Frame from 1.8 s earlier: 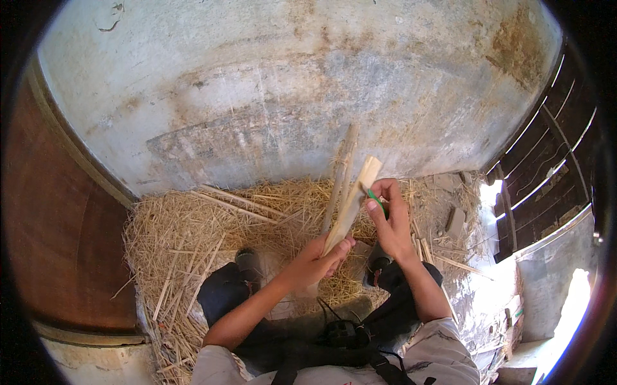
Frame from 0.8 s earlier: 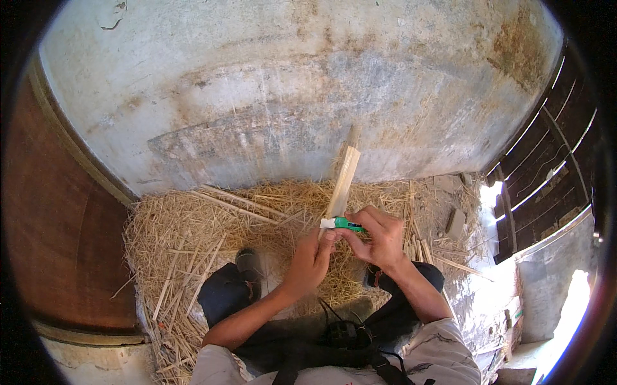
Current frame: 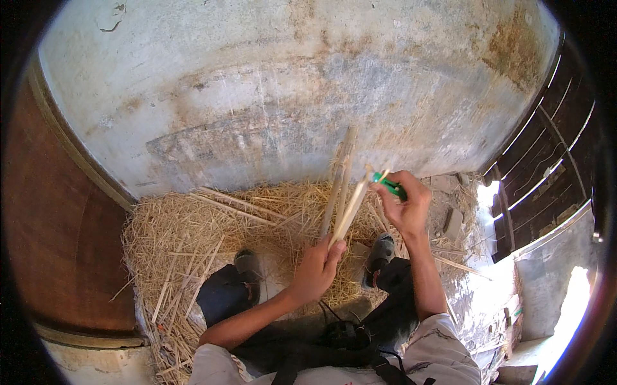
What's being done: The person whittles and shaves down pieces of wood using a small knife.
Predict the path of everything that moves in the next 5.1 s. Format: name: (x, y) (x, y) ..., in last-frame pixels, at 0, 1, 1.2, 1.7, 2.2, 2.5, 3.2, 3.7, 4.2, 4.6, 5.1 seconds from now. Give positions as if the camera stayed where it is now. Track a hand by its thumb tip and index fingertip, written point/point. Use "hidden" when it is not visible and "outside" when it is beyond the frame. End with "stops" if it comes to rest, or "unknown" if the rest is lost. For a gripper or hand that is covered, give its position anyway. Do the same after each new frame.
flat bamboo strip: (341, 231) (321, 222) (318, 220) (316, 223) (317, 223) (318, 223) (320, 232) (314, 226) (310, 223) stops
green utility knife: (389, 186) (381, 197) (353, 219) (341, 225) (342, 223) (347, 218) (391, 195) (340, 229) (334, 236) (329, 240) (329, 238)
left hand: (341, 243)/(340, 244) (329, 231)/(332, 229) (333, 234)/(329, 224) (328, 232)/(325, 224) (326, 233)/(322, 222) (328, 232)/(325, 227) (328, 243)/(321, 230) (326, 235)/(317, 226) (331, 241)/(316, 223) stops
right hand: (382, 182)/(390, 175) (370, 199)/(375, 190) (344, 227)/(350, 213) (335, 233)/(340, 219) (337, 230)/(343, 217) (341, 225)/(347, 212) (380, 195)/(385, 188) (333, 237)/(340, 223) (330, 242)/(333, 229) stops

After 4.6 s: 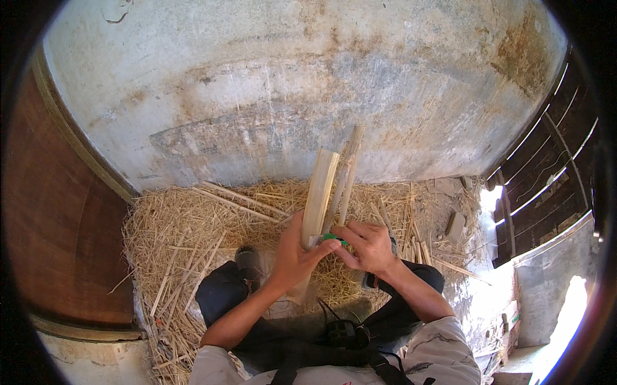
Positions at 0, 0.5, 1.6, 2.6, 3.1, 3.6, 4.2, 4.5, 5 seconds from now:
flat bamboo strip: (313, 218) (314, 218) (330, 239) (320, 227) (320, 226) (336, 252) (346, 239) (357, 242) (346, 260)
green utility knife: (335, 240) (335, 237) (398, 191) (344, 228) (349, 223) (419, 171) (392, 204) (407, 206) (392, 237)
left hand: (337, 241)/(320, 215) (340, 243)/(322, 219) (339, 246)/(339, 240) (333, 239)/(319, 224) (333, 239)/(318, 226) (348, 262)/(333, 250) (356, 251)/(351, 222) (352, 283)/(350, 259) (340, 293)/(344, 276)
right hand: (331, 245)/(334, 233) (335, 244)/(337, 231) (389, 190)/(392, 186) (336, 236)/(345, 223) (342, 231)/(352, 217) (414, 169)/(417, 168) (370, 204)/(366, 201) (382, 206)/(379, 205) (387, 229)/(374, 226)

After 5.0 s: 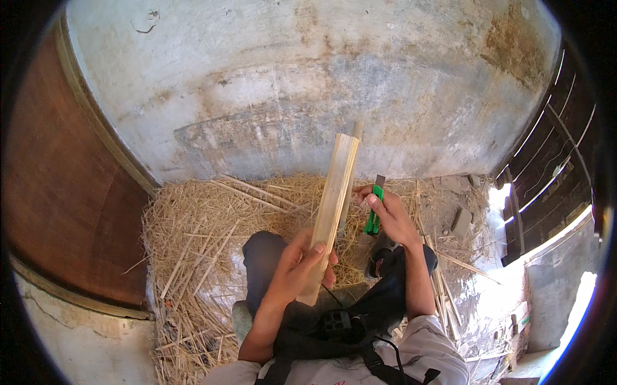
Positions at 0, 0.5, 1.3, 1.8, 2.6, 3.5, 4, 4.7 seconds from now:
flat bamboo strip: (329, 217) (330, 213) (323, 210) (322, 219) (320, 234) (296, 237) (308, 233) (312, 240)
green utility knife: (375, 204) (373, 204) (350, 231) (353, 223) (366, 200) (367, 213) (328, 244) (343, 227)
left hand: (322, 245)/(328, 233) (328, 250)/(331, 233) (323, 245)/(327, 235) (323, 250)/(325, 243) (318, 259)/(321, 258) (296, 260)/(297, 256) (318, 256)/(307, 245) (320, 263)/(311, 255)
right hand: (368, 195)/(360, 196) (365, 203)/(351, 196) (337, 240)/(343, 223) (342, 231)/(350, 216) (354, 205)/(361, 194) (359, 217)/(363, 206) (323, 253)/(327, 234) (339, 234)/(345, 221)

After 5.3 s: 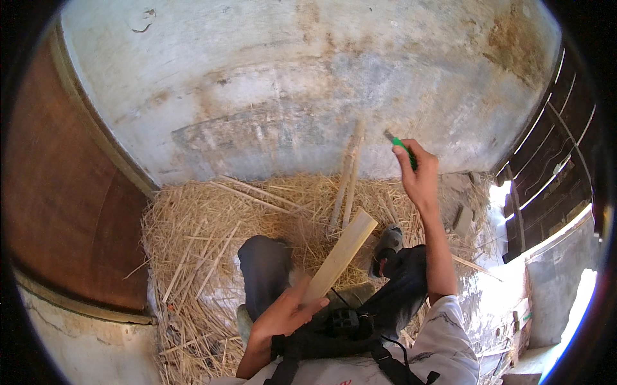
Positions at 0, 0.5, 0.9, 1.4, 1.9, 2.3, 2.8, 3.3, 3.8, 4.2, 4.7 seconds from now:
flat bamboo strip: (329, 271) (333, 259) (330, 248) (321, 265) (323, 274) (328, 258) (324, 250) (316, 240) stops
green utility knife: (403, 149) (377, 200) (368, 195) (375, 212) (367, 211) (373, 216) (372, 211) (351, 240) (342, 242) (354, 222) (334, 246)
left hand: (324, 301)/(318, 283) (316, 286)/(327, 279) (327, 279)/(328, 259) (324, 289)/(319, 280) (323, 295)/(318, 284) (330, 282)/(322, 270) (324, 279)/(315, 271) (322, 269)/(306, 256) (320, 266)/(305, 252) (320, 266)/(305, 255) (321, 264)/(310, 255)
right hand: (396, 148)/(397, 149) (378, 205)/(346, 197) (373, 196)/(356, 198) (380, 197)/(364, 211) (372, 207)/(358, 211) (371, 203)/(352, 210) (374, 197)/(356, 203) (340, 249)/(344, 228) (332, 251)/(339, 229) (342, 234)/(350, 216) (325, 258)/(331, 236)

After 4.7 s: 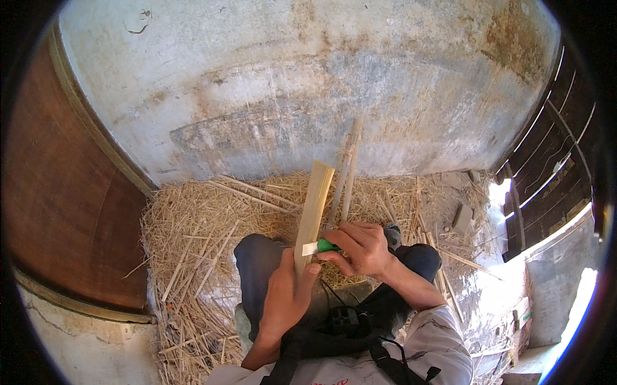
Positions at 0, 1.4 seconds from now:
left hand: (315, 263)/(305, 254) (311, 262)/(294, 260)
right hand: (319, 257)/(325, 235) (322, 244)/(331, 226)

